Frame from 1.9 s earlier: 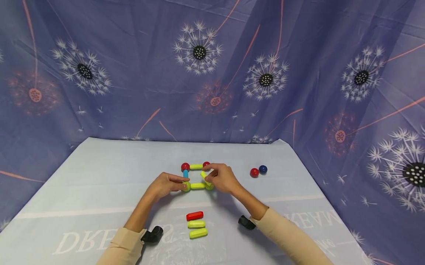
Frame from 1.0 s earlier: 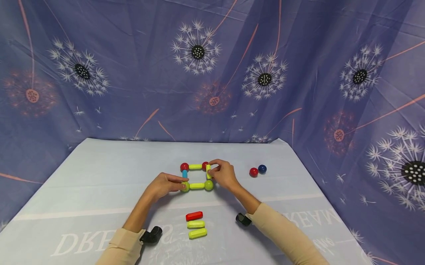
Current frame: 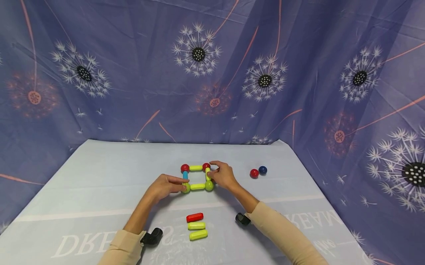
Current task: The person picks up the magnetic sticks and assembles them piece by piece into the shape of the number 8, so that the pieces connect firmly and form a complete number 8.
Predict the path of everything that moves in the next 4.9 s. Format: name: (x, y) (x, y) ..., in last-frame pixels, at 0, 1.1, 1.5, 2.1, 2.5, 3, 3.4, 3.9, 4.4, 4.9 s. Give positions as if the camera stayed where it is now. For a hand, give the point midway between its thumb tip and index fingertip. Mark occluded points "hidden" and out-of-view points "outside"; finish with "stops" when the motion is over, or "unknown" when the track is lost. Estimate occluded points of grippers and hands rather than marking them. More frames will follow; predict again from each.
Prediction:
magnetic stick and ball assembly: (196, 178) (196, 178) (196, 178) (195, 176) (196, 172) (195, 167) stops
yellow-green magnetic stick: (208, 175) (207, 176) (207, 176) (207, 174) (207, 171) (206, 166) stops
left hand: (186, 186) (186, 187) (186, 186) (185, 184) (185, 179) (184, 173) stops
right hand: (208, 170) (208, 171) (208, 171) (207, 169) (208, 166) (207, 161) (208, 160) (205, 170) (193, 202) (192, 218)

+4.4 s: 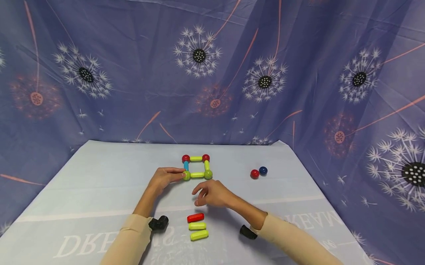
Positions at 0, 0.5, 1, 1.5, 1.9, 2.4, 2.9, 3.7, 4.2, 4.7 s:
red magnetic stick: (195, 217) (195, 217) (195, 218) (195, 218) (192, 204) (192, 192) (188, 190) (187, 187) stops
right hand: (193, 202) (193, 218) (194, 221) (194, 220) (192, 206) (189, 190) (186, 189) (185, 186) stops

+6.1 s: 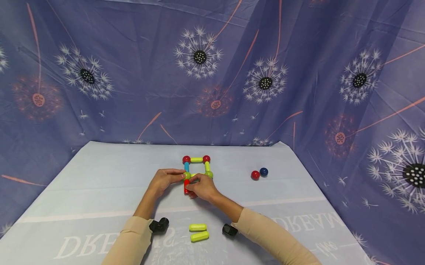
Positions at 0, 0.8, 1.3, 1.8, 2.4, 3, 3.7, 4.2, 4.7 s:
red magnetic ball: (255, 175) (255, 175) (255, 175) (255, 175) (255, 175) (256, 175) (255, 176) (239, 176) (218, 183)
right hand: (186, 186) (198, 182) (213, 179) (231, 176) (251, 174) (255, 175) (254, 176) (239, 178) (218, 185)

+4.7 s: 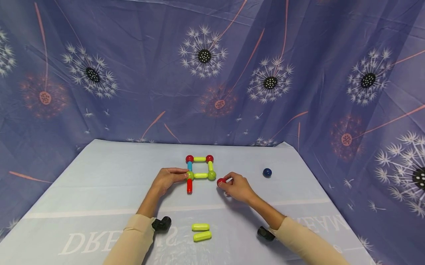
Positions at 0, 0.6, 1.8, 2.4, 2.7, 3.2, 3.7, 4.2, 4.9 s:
red magnetic ball: (221, 183) (201, 194) (189, 198) stops
right hand: (221, 185) (200, 197) (189, 201) (189, 200) (189, 200) (189, 200) (190, 200) (196, 206) (199, 228)

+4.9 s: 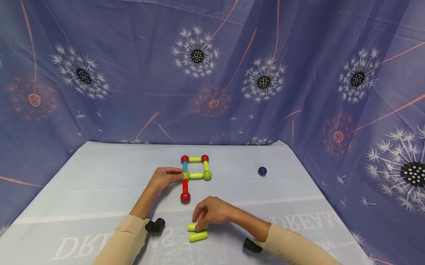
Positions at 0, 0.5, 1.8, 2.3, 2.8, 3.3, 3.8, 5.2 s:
yellow-green magnetic stick: (196, 227) (196, 224) (201, 197) (200, 197) stops
left hand: (182, 174) (182, 179) (185, 195) stops
right hand: (194, 228) (195, 227) (199, 199) (198, 199) (197, 198) (196, 198) (196, 198) (224, 179)

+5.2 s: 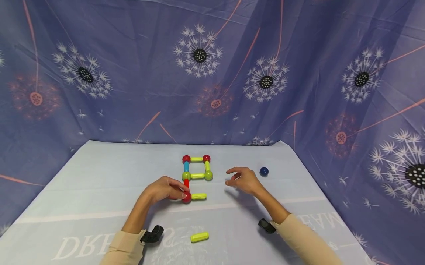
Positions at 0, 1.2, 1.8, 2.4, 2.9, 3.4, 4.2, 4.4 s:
dark blue magnetic ball: (264, 172) (264, 172) (264, 172) (263, 173) (261, 174) (249, 177) (225, 188) (221, 191)
right hand: (226, 180) (266, 171) (265, 171) (264, 173) (262, 174) (249, 177) (224, 190) (219, 192)

